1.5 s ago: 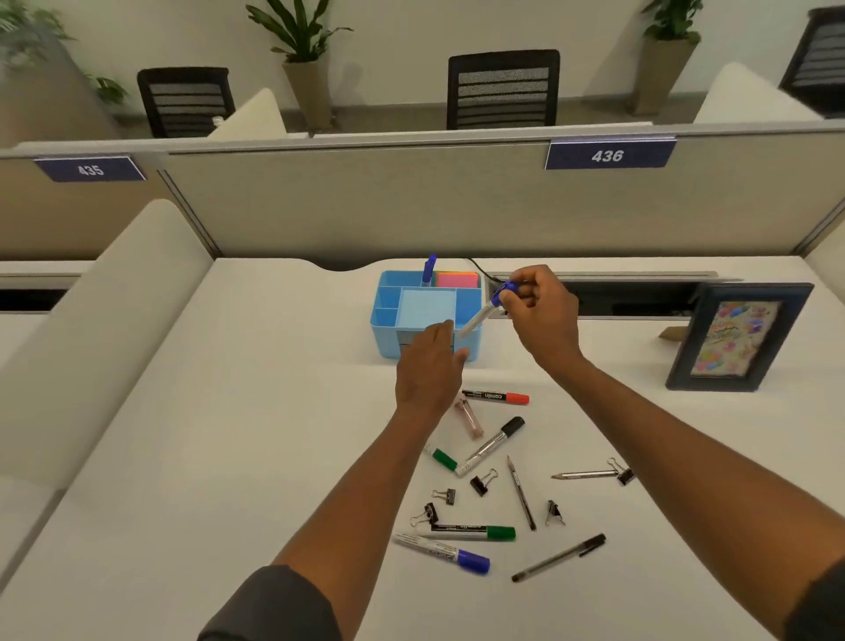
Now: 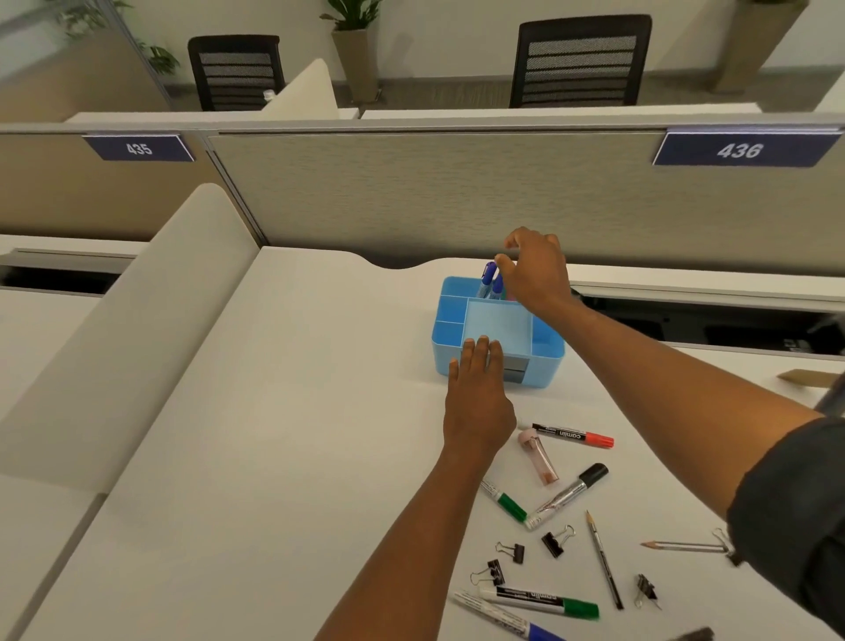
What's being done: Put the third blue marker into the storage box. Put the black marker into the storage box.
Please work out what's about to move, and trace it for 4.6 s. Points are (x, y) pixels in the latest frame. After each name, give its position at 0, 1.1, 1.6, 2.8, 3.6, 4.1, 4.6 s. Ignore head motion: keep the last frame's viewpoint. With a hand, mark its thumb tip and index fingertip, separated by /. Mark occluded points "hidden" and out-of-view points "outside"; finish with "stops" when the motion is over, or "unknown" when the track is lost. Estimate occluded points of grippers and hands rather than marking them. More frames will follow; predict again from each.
blue-capped marker: (508, 620) (508, 620) (508, 620) (550, 485) (512, 270) (495, 265) (488, 284)
left hand: (496, 392)/(493, 336) (513, 495)/(528, 480) outside/(567, 612) (575, 513)/(559, 484) (488, 382)/(484, 337) (485, 381)/(486, 336) (487, 388)/(489, 342)
right hand: (506, 254)/(509, 249) (622, 470)/(608, 449) (631, 568)/(615, 544) (593, 499)/(591, 481) (541, 243)/(543, 238) (501, 246)/(502, 239) (498, 280)/(495, 271)

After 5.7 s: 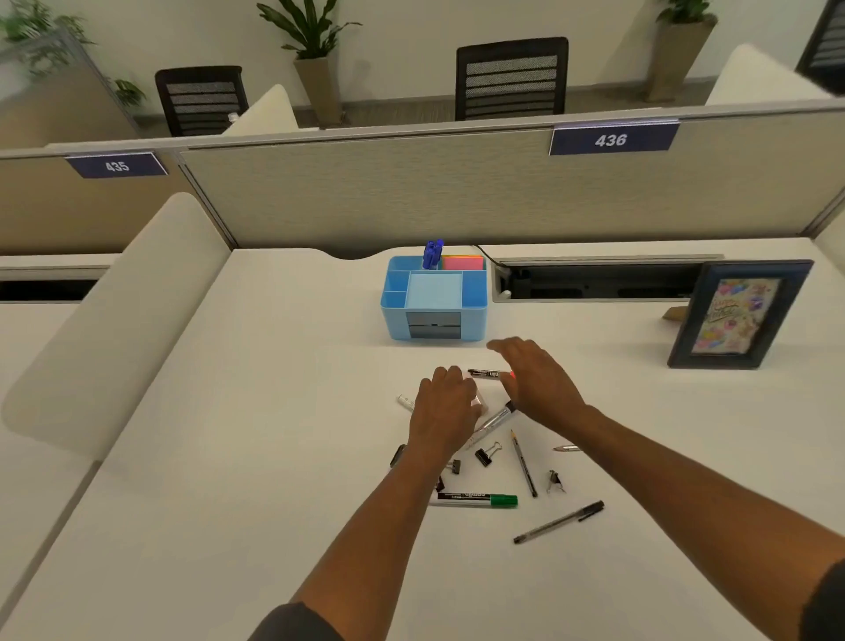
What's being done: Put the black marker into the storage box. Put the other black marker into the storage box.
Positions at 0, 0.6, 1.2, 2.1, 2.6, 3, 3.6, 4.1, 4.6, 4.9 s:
black-capped marker: (491, 424) (491, 424) (505, 379) (481, 263) (475, 281) stops
black-capped marker: (397, 457) (397, 457) (397, 457) (397, 457) (397, 457) (397, 457) (396, 460) (395, 462) (403, 427) (435, 390)
left hand: (479, 403)/(468, 394) (481, 424)/(473, 417) (478, 396)/(478, 391) (438, 347)/(449, 297) (441, 350)/(450, 297) (441, 346)/(445, 297) (420, 401)/(412, 361) (391, 458)/(386, 449) (398, 428)/(407, 417) (424, 389)/(433, 366)
right hand: (502, 379)/(493, 347) (539, 411)/(531, 385) (534, 354)/(538, 349) (498, 235)/(500, 232) (484, 256)/(486, 256) (495, 266)/(502, 259) (457, 379)/(451, 366) (459, 411)/(449, 401) (440, 413)/(431, 396) (450, 381)/(440, 365)

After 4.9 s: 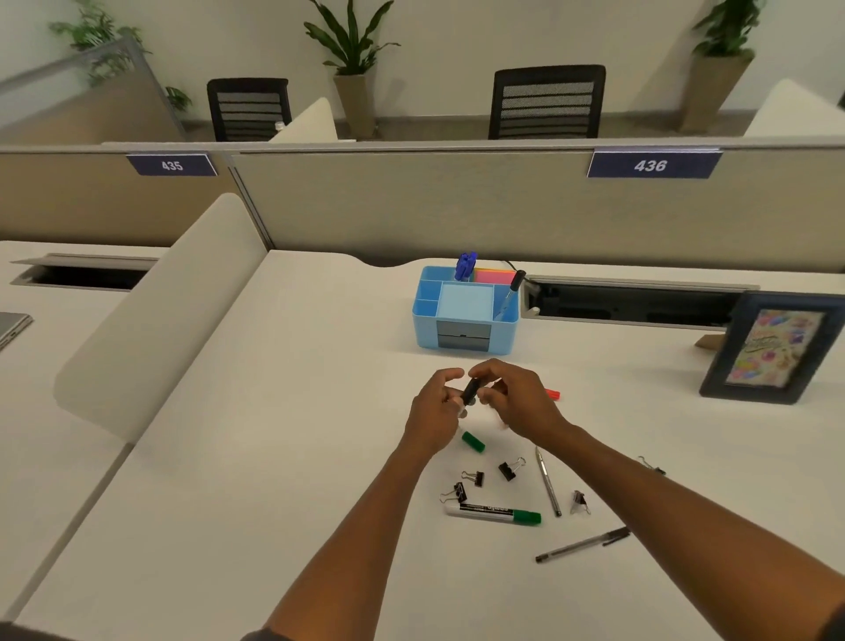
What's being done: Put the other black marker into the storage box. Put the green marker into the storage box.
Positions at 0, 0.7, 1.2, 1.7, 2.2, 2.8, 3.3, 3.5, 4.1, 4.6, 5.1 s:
black-capped marker: (465, 399) (502, 293) (506, 294) (507, 299) (515, 291) stops
green-capped marker with black label: (492, 513) (492, 513) (492, 513) (492, 513) (492, 513) (492, 513) (492, 513) (492, 513) (500, 511) (522, 452) (491, 320)
left hand: (453, 398)/(464, 375) (456, 342)/(459, 306) (453, 349)/(454, 310) (457, 346)/(455, 310) (458, 348)/(455, 312) (488, 376)/(484, 345) (504, 447)/(508, 442) (539, 498)/(530, 483) (516, 513)/(519, 501) (532, 454)/(532, 443) (473, 362)/(466, 327)
right hand: (480, 391)/(471, 375) (537, 273)/(539, 267) (516, 275)/(525, 279) (516, 278)/(526, 283) (531, 288)/(542, 288) (559, 370)/(558, 364) (601, 461)/(593, 455) (601, 487)/(592, 480) (579, 501)/(569, 494) (553, 450)/(550, 440) (512, 290)/(512, 286)

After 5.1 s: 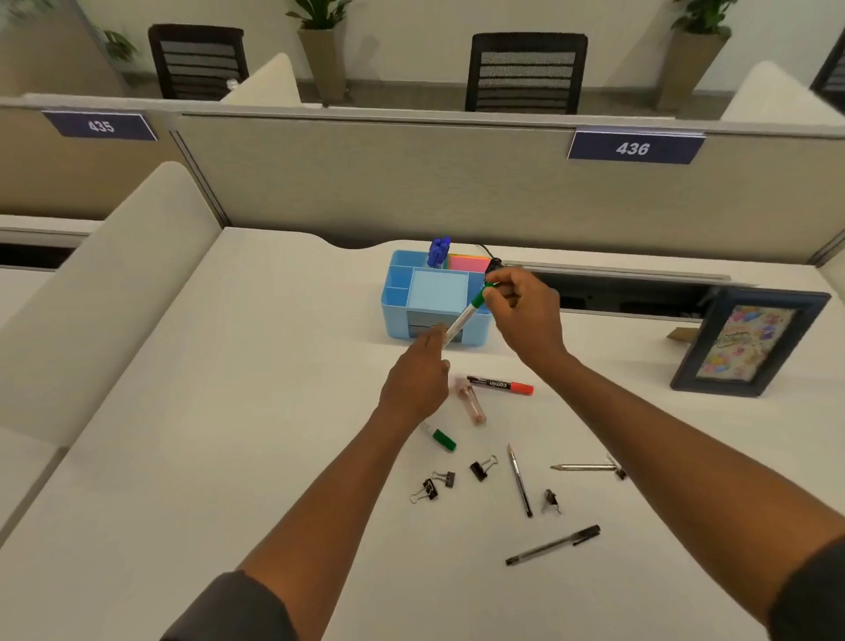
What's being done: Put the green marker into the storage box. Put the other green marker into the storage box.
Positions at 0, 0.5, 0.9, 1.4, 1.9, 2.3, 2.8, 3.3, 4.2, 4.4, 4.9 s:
green-capped marker with black label: (465, 315) (408, 246) (394, 265) stops
green-capped white marker: (436, 434) (436, 434) (436, 434) (436, 434) (436, 434) (436, 434) (424, 425) (437, 337) (403, 253) (401, 262) (407, 268)
left hand: (445, 359)/(439, 321) (421, 342)/(408, 298) (422, 343)/(408, 298) (422, 345)/(408, 299) (405, 380)/(420, 353) (397, 419)/(417, 410) (395, 429)/(408, 421) (416, 360)/(418, 345) (410, 345)/(403, 305) stops
right hand: (487, 284)/(488, 279) (416, 219)/(416, 216) (392, 245)/(394, 245) (393, 254)/(395, 246) (440, 312)/(436, 293) (464, 395)/(456, 385) (460, 426)/(456, 407) (453, 328)/(455, 315) (403, 235)/(406, 227) (399, 245)/(401, 236) (408, 254)/(409, 245)

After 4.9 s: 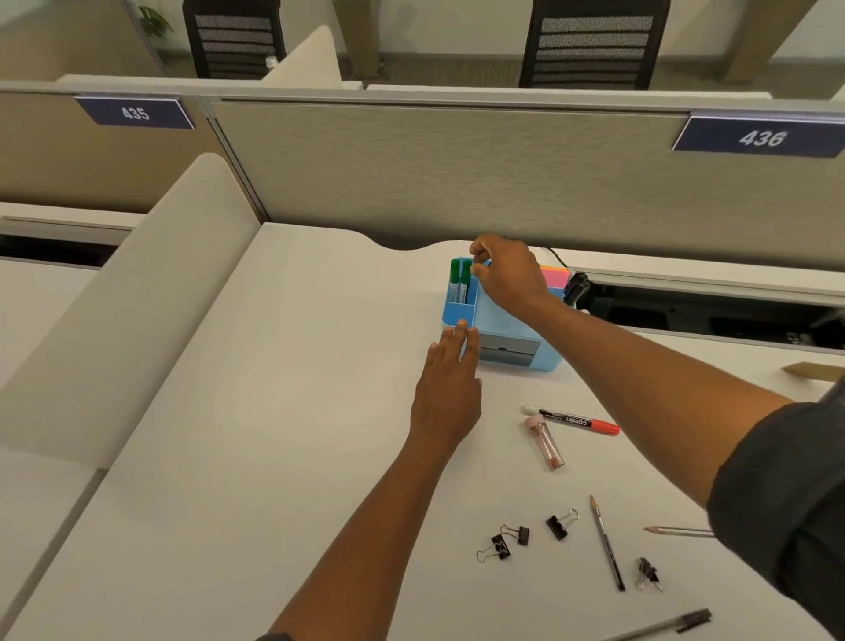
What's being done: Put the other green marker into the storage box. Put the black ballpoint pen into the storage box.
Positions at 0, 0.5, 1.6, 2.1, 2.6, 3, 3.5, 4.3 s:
black ballpoint pen: (659, 628) (659, 628) outside (709, 620) (643, 450) (611, 336) (574, 315) (570, 314)
left hand: (479, 377)/(470, 326) (517, 399)/(509, 356) outside/(677, 623) (693, 608)/(680, 600) (626, 452)/(632, 451) (559, 368)/(564, 342) (530, 375)/(526, 325) (561, 404)/(573, 377)
right hand: (475, 266)/(476, 254) (543, 311)/(540, 300) (743, 624)/(723, 607) (731, 605)/(725, 593) (683, 453)/(682, 434) (656, 310)/(653, 299) (596, 288)/(595, 286) (615, 324)/(615, 315)

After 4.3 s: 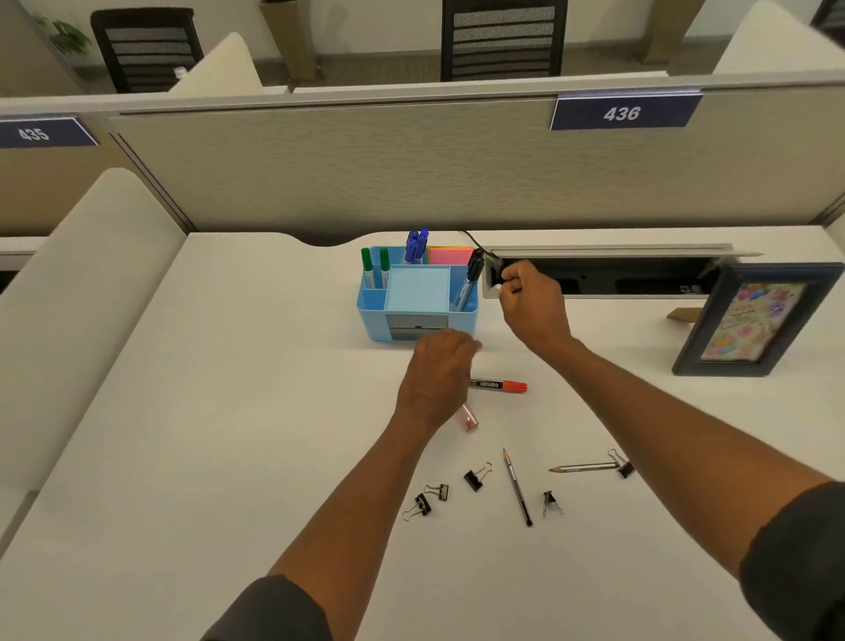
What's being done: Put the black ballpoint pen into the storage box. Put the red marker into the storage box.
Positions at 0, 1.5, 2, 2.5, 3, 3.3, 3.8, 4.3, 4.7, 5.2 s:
red-capped marker: (491, 385) (494, 321) (389, 244) (372, 265) stops
black and silver pencil: (516, 486) (516, 486) (516, 486) (516, 486) (516, 486) (516, 486) (516, 486) (524, 508) (522, 472) (488, 424)
left hand: (467, 369)/(475, 343) (490, 337)/(485, 315) (403, 344)/(392, 301) (409, 349)/(397, 309) (408, 343)/(395, 303) (415, 355)/(404, 316) (486, 442)/(501, 428) (531, 482)/(503, 481) (514, 490)/(508, 497) (481, 435)/(471, 437)
right hand: (506, 291)/(507, 284) (510, 311)/(512, 304) (392, 222)/(396, 213) (370, 249)/(372, 242) (371, 253)/(371, 238) (400, 257)/(393, 243) (503, 385)/(493, 375) (548, 451)/(533, 435) (551, 449)/(539, 430) (496, 395)/(493, 396)

